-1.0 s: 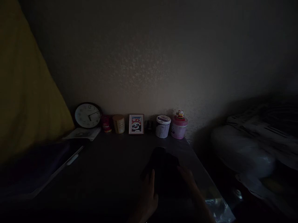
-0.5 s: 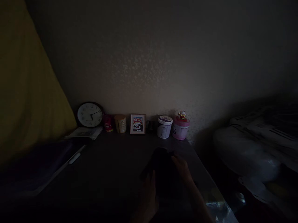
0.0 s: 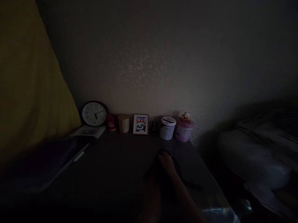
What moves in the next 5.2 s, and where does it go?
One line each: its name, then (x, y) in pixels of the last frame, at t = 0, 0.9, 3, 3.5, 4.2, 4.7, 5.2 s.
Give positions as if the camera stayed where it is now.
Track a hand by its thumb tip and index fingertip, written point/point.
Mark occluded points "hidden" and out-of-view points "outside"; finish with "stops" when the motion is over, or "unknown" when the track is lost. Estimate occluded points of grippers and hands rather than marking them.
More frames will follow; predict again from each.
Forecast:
black folding umbrella: (164, 175) (164, 172) (190, 187) (171, 178) (172, 181) (171, 179) (169, 179)
left hand: (155, 194)/(158, 182) (158, 191)/(160, 177) (162, 203)/(161, 173) (152, 196)/(149, 173) (159, 203)/(155, 176) (163, 197)/(157, 182) (164, 197)/(158, 186)
right hand: (160, 155)/(160, 153) (159, 171)/(154, 170) unknown

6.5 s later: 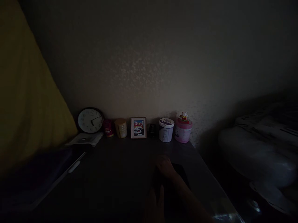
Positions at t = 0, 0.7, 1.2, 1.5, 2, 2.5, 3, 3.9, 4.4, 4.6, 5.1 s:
left hand: (154, 205)/(160, 188) (156, 213)/(161, 187) (158, 211)/(159, 186) (163, 209)/(159, 187) (167, 208)/(161, 194) (161, 209)/(159, 191) (158, 202)/(161, 185) (155, 212)/(161, 187) (156, 214)/(160, 187) (161, 210)/(160, 188) (167, 207)/(162, 193)
right hand: (157, 162)/(155, 165) (187, 172)/(184, 170) (185, 178)/(182, 176) (176, 173)/(174, 169) (156, 168)/(157, 163) (154, 172)/(152, 174) (157, 180)/(152, 183) (180, 162)/(179, 161) (181, 182)/(179, 177) (175, 177)/(174, 172) (158, 172)/(159, 165)

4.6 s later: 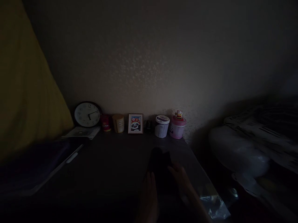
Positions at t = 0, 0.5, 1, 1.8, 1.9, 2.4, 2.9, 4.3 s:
left hand: (154, 194)/(154, 176) (160, 192)/(156, 181) unknown
right hand: (169, 166)/(167, 163) (153, 162)/(154, 156) (150, 164)/(148, 168) (153, 166)/(148, 167) (153, 163)/(148, 162) (155, 151)/(152, 151) (174, 162)/(171, 163) (149, 169)/(149, 163)

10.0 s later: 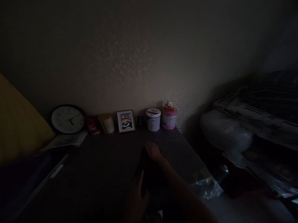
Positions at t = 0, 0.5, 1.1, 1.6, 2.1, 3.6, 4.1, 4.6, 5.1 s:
left hand: (145, 188)/(142, 171) (146, 187)/(142, 171) (145, 186)/(141, 171) (143, 186)/(139, 171) (142, 185)/(137, 172) (141, 186)/(136, 172) (140, 185)/(135, 172) stops

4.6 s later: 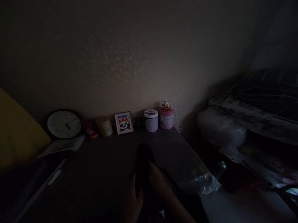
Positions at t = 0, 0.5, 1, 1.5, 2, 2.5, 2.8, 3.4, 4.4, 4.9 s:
black folding umbrella: (144, 168) (144, 169) (143, 168) (143, 169) (144, 168) (144, 165) (145, 164) (147, 162) (150, 157) (150, 154)
left hand: (140, 183)/(135, 171) (140, 184)/(134, 172) (139, 184)/(134, 172) (139, 184)/(135, 172) (140, 184)/(135, 172) (148, 184)/(143, 174) (154, 185)/(150, 178) (157, 182)/(151, 172) (158, 183)/(157, 180) unknown

